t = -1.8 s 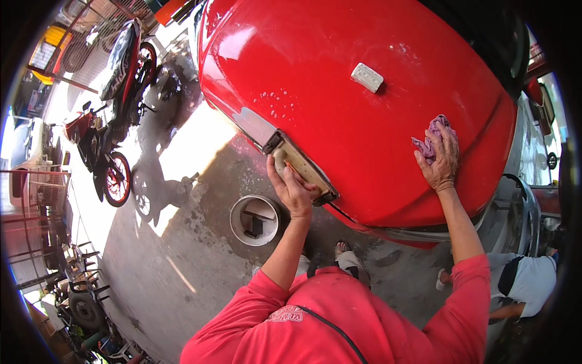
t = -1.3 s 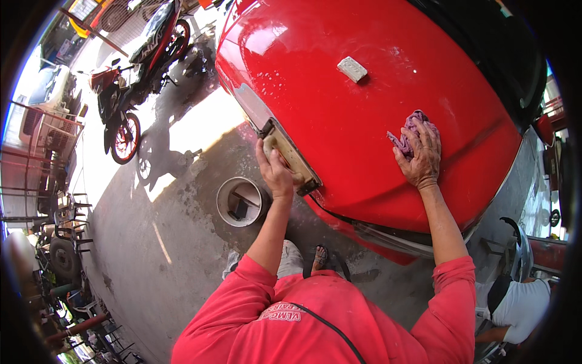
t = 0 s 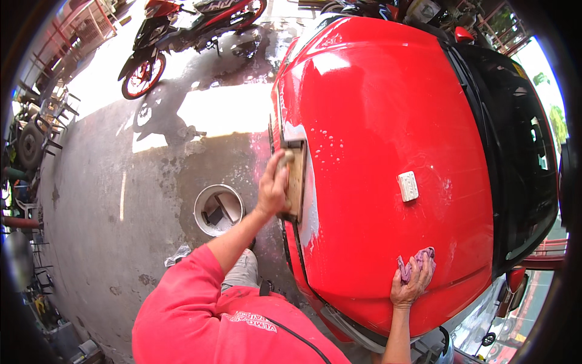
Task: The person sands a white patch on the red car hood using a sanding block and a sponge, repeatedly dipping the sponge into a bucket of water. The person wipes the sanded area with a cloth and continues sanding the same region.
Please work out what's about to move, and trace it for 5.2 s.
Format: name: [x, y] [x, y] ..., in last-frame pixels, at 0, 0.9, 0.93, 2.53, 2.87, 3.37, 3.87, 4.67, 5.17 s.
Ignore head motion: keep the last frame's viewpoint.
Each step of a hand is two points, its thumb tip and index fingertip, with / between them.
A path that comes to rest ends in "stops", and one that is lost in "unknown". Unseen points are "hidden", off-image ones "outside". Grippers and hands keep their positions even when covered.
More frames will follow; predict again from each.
hand sanding block with handle: [294, 180] [296, 180] [295, 192] [294, 203] [277, 123] [280, 156] [284, 182] [309, 279] [305, 251]
pink cloth: [416, 264] [420, 270] [420, 269] [419, 269] [418, 257] [416, 250] [418, 250] [419, 253] [421, 255]
left hand: [284, 169]/[282, 151] [287, 171]/[283, 154] [286, 173]/[283, 155] [282, 175]/[279, 158] [267, 111]/[263, 101] [271, 148]/[268, 135] [275, 173]/[272, 158] [301, 264]/[297, 246] [293, 237]/[290, 219]
right hand: [399, 272]/[414, 259] [403, 277]/[418, 265] [403, 277]/[418, 265] [402, 276]/[417, 264] [402, 265]/[416, 252] [402, 258]/[415, 244] stops

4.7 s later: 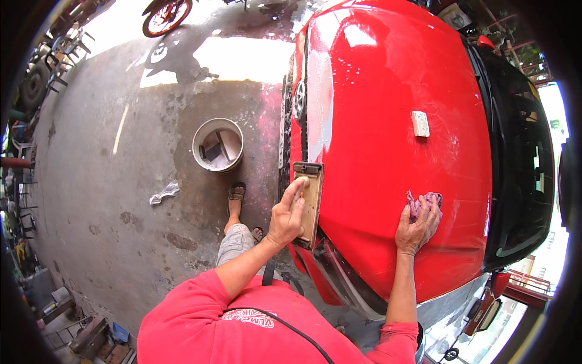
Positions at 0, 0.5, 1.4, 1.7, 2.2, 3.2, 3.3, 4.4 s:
hand sanding block with handle: [307, 206] [307, 175] [298, 63] [303, 125] [307, 120] [307, 110] [306, 122] [309, 124]
pink cloth: [423, 204] [424, 207] [422, 205] [422, 216] [423, 219] [425, 218] [425, 217] [422, 207]
left hand: [301, 187]/[301, 166] [298, 157]/[298, 138] [291, 52]/[290, 42] [297, 111]/[298, 95] [300, 110]/[302, 94] [296, 72]/[295, 61] [300, 95]/[299, 81] [301, 107]/[301, 91]
right hand: [408, 208]/[423, 198] [408, 209]/[423, 198] [406, 213]/[420, 200] [406, 224]/[420, 213] [406, 224]/[421, 214] [408, 221]/[423, 209] [408, 223]/[423, 211] [407, 210]/[422, 198]

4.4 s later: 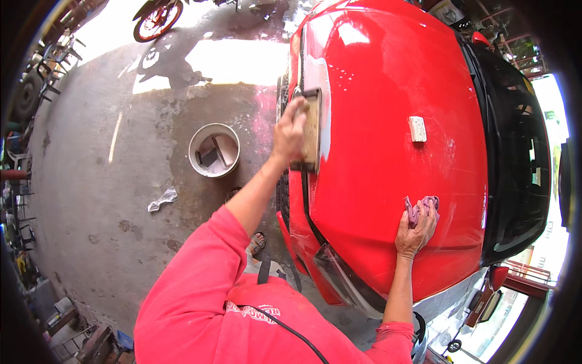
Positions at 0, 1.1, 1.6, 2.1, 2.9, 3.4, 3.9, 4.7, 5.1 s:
hand sanding block with handle: [308, 130] [181, 160] [178, 167] [210, 147] [218, 192] [240, 232] [235, 238] stops
pink cloth: [421, 209] [320, 88] [315, 47] [293, 161] [237, 221] [245, 258] [244, 264] stops
left hand: [301, 114]/[299, 98] [179, 150]/[181, 140] [178, 161]/[177, 146] [209, 147]/[214, 133] [291, 171]/[293, 136] [328, 72]/[312, 52] [328, 114]/[309, 83] [326, 74]/[313, 48] [311, 184]/[319, 152]
right hand: [406, 213]/[420, 201] [308, 100]/[309, 91] [304, 58]/[305, 51] [276, 169]/[278, 157] [247, 202]/[239, 206] [242, 237]/[238, 240] [239, 243]/[235, 249] [241, 241]/[237, 247] [237, 243]/[235, 250]

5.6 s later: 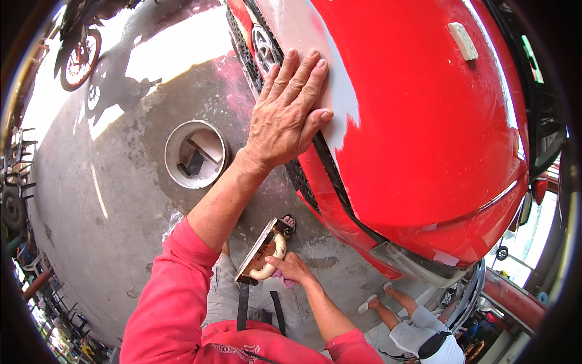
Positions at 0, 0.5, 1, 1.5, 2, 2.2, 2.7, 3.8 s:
hand sanding block with handle: [265, 252] [254, 247] [253, 249] [247, 235] [236, 225] [241, 230] [241, 201] [191, 174]
pink cloth: [286, 278] [275, 276] [276, 271] [267, 262] [255, 256] [256, 255] [261, 238] [198, 190]
left hand: [332, 112]/[321, 64] [324, 148]/[318, 102] [314, 93]/[304, 59] [317, 80]/[321, 51] [278, 2]/outside [297, 17]/outside [253, 170]/[249, 151] [192, 197]/[194, 187]
right hand: [267, 258]/[269, 266] [255, 253]/[260, 260] [255, 251]/[261, 259] [246, 239]/[252, 251] [235, 232]/[242, 244] [237, 231]/[244, 244] [243, 210]/[250, 224] [301, 27]/outside

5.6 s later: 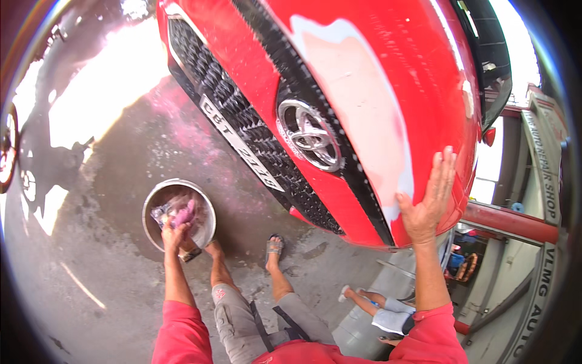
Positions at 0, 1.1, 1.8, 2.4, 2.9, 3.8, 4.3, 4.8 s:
hand sanding block with handle: [176, 231] [144, 280] [174, 313] [177, 295] [163, 275] [348, 105] [326, 75] [362, 127]
pink cloth: [183, 216] [400, 67] outside outside [420, 153] [453, 151] [450, 154] [445, 145]
left hand: [185, 224]/[176, 217] [150, 269]/[125, 248] [174, 306]/[159, 296] [178, 290]/[165, 279] [146, 264]/[133, 256] [345, 65]/[315, 29] [335, 31]/[305, 4] [390, 105]/[349, 65]
right hand: [393, 190]/[440, 152] [373, 83]/[387, 49] outside [293, 6]/outside [403, 176]/[418, 149] [439, 165]/[453, 141] [440, 168]/[452, 148] [435, 159]/[445, 138]

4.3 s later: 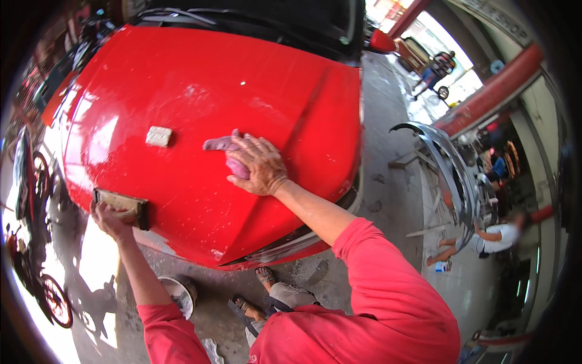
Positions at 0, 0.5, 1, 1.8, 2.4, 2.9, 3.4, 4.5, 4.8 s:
hand sanding block with handle: [121, 209] [138, 220] [133, 240] [145, 240] [133, 231] [142, 224] [152, 214] [105, 201] [121, 203]
pink cloth: [235, 157] [229, 154] [223, 152] [224, 151] [228, 150] [246, 153] [246, 152] [263, 149] [261, 150]
left hand: [101, 202]/[94, 199] [120, 214]/[109, 211] [123, 238]/[115, 235] [139, 238]/[131, 234] [122, 229]/[119, 221] [136, 227]/[117, 219] [143, 217]/[121, 206] [101, 204]/[88, 194] [118, 206]/[101, 192]
right hand: [231, 178]/[231, 151] [223, 176]/[226, 148] [216, 177]/[219, 148] [213, 178]/[217, 150] [224, 170]/[226, 142] [241, 170]/[241, 143] [244, 168]/[243, 143] [252, 166]/[263, 139] [251, 165]/[260, 137]

